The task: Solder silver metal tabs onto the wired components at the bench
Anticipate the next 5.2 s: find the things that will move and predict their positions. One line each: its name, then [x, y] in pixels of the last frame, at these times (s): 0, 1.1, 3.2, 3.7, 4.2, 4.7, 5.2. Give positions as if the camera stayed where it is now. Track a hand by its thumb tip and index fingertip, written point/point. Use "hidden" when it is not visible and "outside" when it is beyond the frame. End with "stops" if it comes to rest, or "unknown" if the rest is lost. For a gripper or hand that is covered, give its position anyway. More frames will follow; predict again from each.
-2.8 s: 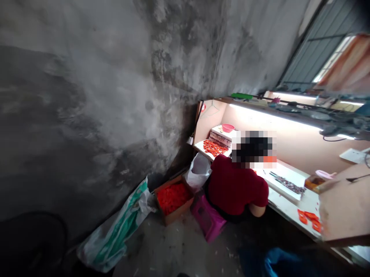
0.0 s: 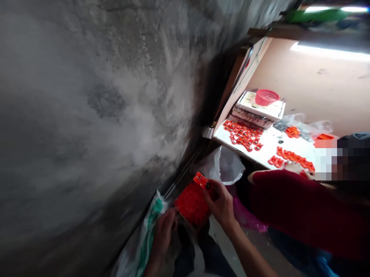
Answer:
orange plastic component with round metal disc: [201, 181] [191, 239] [188, 205] [215, 165] [226, 152] stops
left hand: [176, 206]/[179, 208] [182, 236]/[187, 254] [187, 201]/[186, 209] [217, 167]/[214, 169] [227, 152]/[226, 156] stops
right hand: [205, 189]/[208, 182] [204, 249]/[198, 244] [193, 218]/[191, 212] [220, 169]/[219, 167] [229, 152]/[229, 153] stops

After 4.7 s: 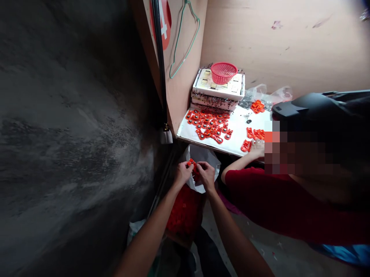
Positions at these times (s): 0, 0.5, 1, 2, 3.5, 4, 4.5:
orange plastic component with round metal disc: [192, 164] [192, 165] [193, 166] [195, 166] hidden [184, 137] [177, 149]
left hand: [193, 165]/[194, 169] [193, 166]/[194, 168] [195, 167]/[195, 169] [196, 167]/[196, 171] [152, 206]/[155, 205] unknown

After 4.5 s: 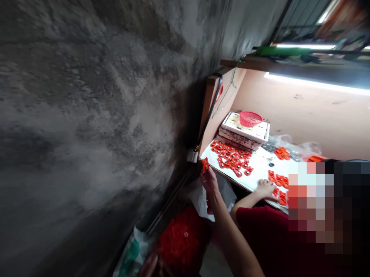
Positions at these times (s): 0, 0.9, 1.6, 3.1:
orange plastic component with round metal disc: [205, 165] [183, 207] [187, 206] [213, 160]
left hand: [157, 244]/[159, 244] [177, 200]/[177, 212] [177, 200]/[181, 217] unknown
right hand: [207, 165]/[204, 164] [191, 203]/[187, 201] [196, 204]/[192, 202] [202, 210]/[199, 214]

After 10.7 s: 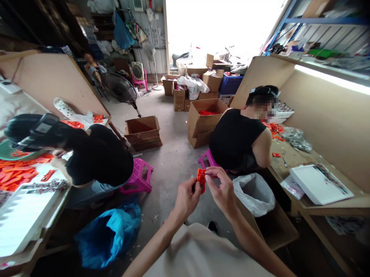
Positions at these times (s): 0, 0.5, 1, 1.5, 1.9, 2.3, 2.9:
right hand: [207, 175]/[205, 174] [206, 175]/[202, 174] [204, 177]/[200, 178] [208, 178]/[204, 179] [210, 180]/[205, 180] [209, 181]/[206, 181] [209, 181]/[209, 182]

